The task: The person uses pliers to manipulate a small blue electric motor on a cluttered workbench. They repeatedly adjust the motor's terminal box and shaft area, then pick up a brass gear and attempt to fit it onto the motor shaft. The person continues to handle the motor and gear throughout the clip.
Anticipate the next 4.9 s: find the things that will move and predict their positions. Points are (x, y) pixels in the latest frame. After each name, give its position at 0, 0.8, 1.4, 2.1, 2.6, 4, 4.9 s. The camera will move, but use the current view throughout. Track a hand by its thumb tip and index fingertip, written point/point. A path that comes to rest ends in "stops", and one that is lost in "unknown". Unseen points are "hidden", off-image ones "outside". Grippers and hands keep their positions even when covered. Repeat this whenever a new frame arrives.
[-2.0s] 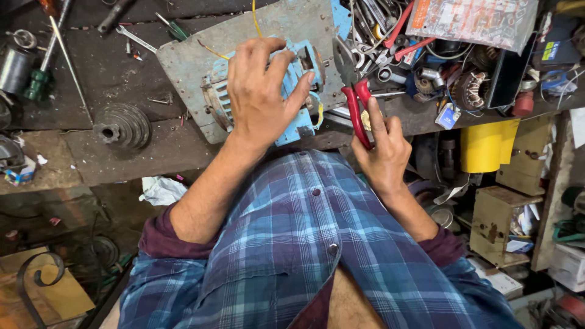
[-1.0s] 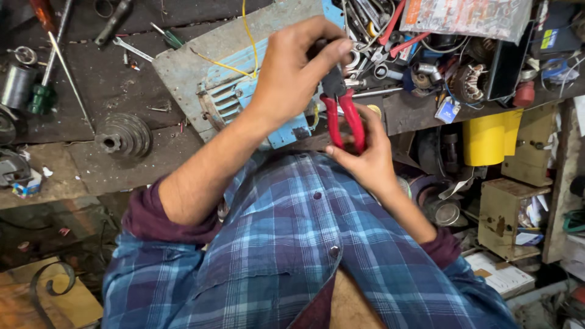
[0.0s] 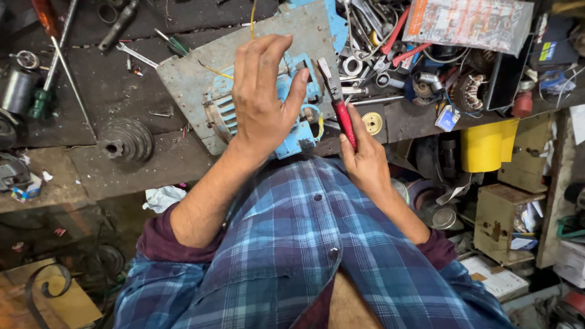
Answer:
red-handled pliers: (337, 102) (333, 95) (335, 98) (341, 98) (368, 97) (383, 94) (378, 96)
blue electric motor on metal plate: (267, 106) (267, 106) (267, 106) (267, 106) (271, 96) (256, 96) (257, 92)
left hand: (305, 69)/(286, 35) (294, 63)/(276, 33) (290, 62)/(276, 31) (288, 59)/(273, 27) (325, 67)/(320, 58) (307, 64)/(307, 63) (311, 59)/(314, 43)
right hand: (341, 135)/(353, 102) (337, 128)/(347, 96) (337, 129)/(349, 98) (345, 129)/(356, 100) (364, 129)/(374, 108) (377, 127)/(386, 107) (370, 129)/(381, 109)

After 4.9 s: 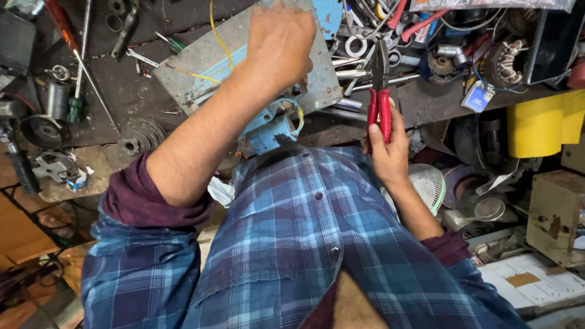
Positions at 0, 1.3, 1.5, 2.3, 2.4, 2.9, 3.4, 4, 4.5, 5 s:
red-handled pliers: (379, 90) (345, 87) (324, 94) (318, 96) (319, 91) (315, 91) (313, 88) (355, 78) (368, 78) (369, 81)
blue electric motor on metal plate: (249, 96) (243, 103) (236, 107) (231, 106) (231, 105) (233, 106) (230, 103) (247, 100) (241, 98) (243, 96)
left hand: (299, 58)/(300, 40) (235, 75)/(215, 66) (251, 106)/(232, 88) (250, 106)/(225, 89) (251, 106)/(224, 89) (250, 106)/(223, 91) (248, 105)/(220, 90) (296, 61)/(298, 53) (293, 54)/(295, 50) (290, 59)/(291, 55)
right hand: (371, 126)/(385, 102) (354, 134)/(362, 98) (338, 139)/(345, 98) (327, 138)/(335, 100) (330, 136)/(338, 103) (326, 132)/(332, 92) (323, 128)/(327, 89) (354, 124)/(372, 87) (367, 122)/(383, 90) (367, 123)/(384, 91)

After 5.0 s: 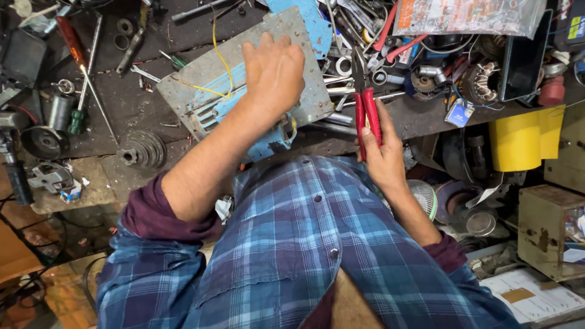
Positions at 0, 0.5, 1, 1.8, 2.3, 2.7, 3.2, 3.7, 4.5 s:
red-handled pliers: (364, 91) (365, 94) (364, 94) (373, 98) (366, 100) (364, 122) (364, 121) (365, 123) (307, 109)
blue electric motor on metal plate: (247, 106) (245, 105) (245, 105) (247, 115) (241, 114) (233, 99) (234, 101) (241, 110) (226, 124)
left hand: (290, 72)/(291, 68) (295, 72)/(288, 56) (305, 69)/(297, 76) (294, 78)/(291, 67) (307, 73)/(301, 78) (292, 63)/(293, 56) (304, 63)/(297, 67) (290, 73)/(286, 61) (258, 63)/(250, 58)
right hand: (364, 130)/(378, 101) (364, 132)/(378, 103) (365, 132)/(378, 102) (372, 132)/(386, 103) (366, 135)/(378, 105) (364, 156)/(377, 128) (360, 159)/(375, 134) (362, 162)/(377, 135) (320, 144)/(324, 111)

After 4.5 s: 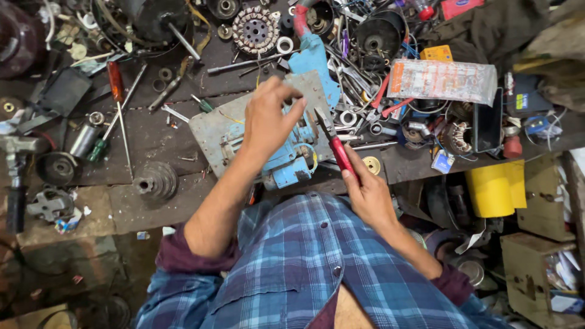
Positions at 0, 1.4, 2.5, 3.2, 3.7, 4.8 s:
red-handled pliers: (335, 143) (333, 135) (381, 139) (383, 140) (385, 139) (377, 140)
left hand: (304, 102)/(297, 99) (302, 111)/(297, 103) (313, 115)/(312, 114) (305, 116)/(305, 112) (308, 115)/(310, 114) (311, 111)/(310, 104)
right hand: (345, 172)/(348, 145) (341, 170)/(348, 142) (382, 167)/(388, 147) (386, 168)/(391, 149) (388, 167)/(391, 148) (382, 167)/(385, 149)

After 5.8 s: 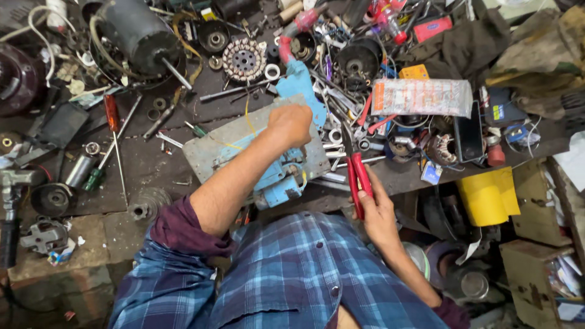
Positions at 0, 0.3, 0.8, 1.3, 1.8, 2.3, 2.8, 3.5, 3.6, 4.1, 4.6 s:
red-handled pliers: (354, 157) (348, 154) (334, 163) (378, 153) (378, 143) (375, 142) (377, 145) (382, 144) (383, 144) hidden hidden
blue electric motor on metal plate: (262, 166) (268, 165) (268, 165) (269, 171) (267, 165) (266, 166) (274, 158) stops
left hand: (305, 137)/(300, 126) (316, 114)/(306, 111) (328, 122)/(324, 121) (303, 145)/(301, 136) (299, 144)/(298, 148) (297, 141)/(296, 137) (308, 137)/(306, 140) (300, 143)/(301, 144) (300, 144)/(300, 145) (306, 134)/(305, 137) (305, 134)/(306, 133)
right hand: (361, 192)/(366, 167) (361, 193)/(363, 167) (339, 200)/(345, 173) (385, 180)/(377, 172) (390, 168)/(381, 158) (389, 168)/(379, 160) (389, 169)/(379, 160) (392, 168)/(384, 160) (393, 169)/(385, 160) (395, 168)/(389, 157) (387, 176)/(384, 162)

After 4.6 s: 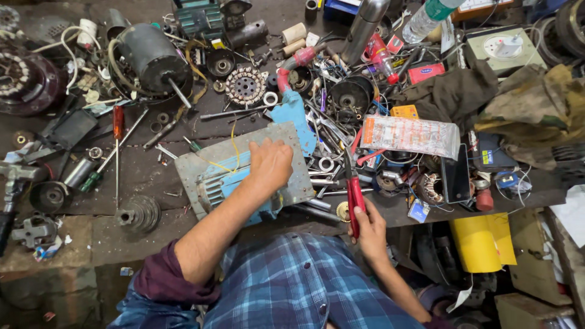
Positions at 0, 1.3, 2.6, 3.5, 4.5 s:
left hand: (283, 161)/(284, 161) (301, 231)/(311, 224) (298, 230)/(307, 225) (296, 228)/(303, 222) (296, 228)/(303, 223)
right hand: (358, 209)/(357, 195) (321, 229)/(324, 196) (332, 223)/(334, 190) (331, 224)/(325, 193) (325, 223)/(325, 193)

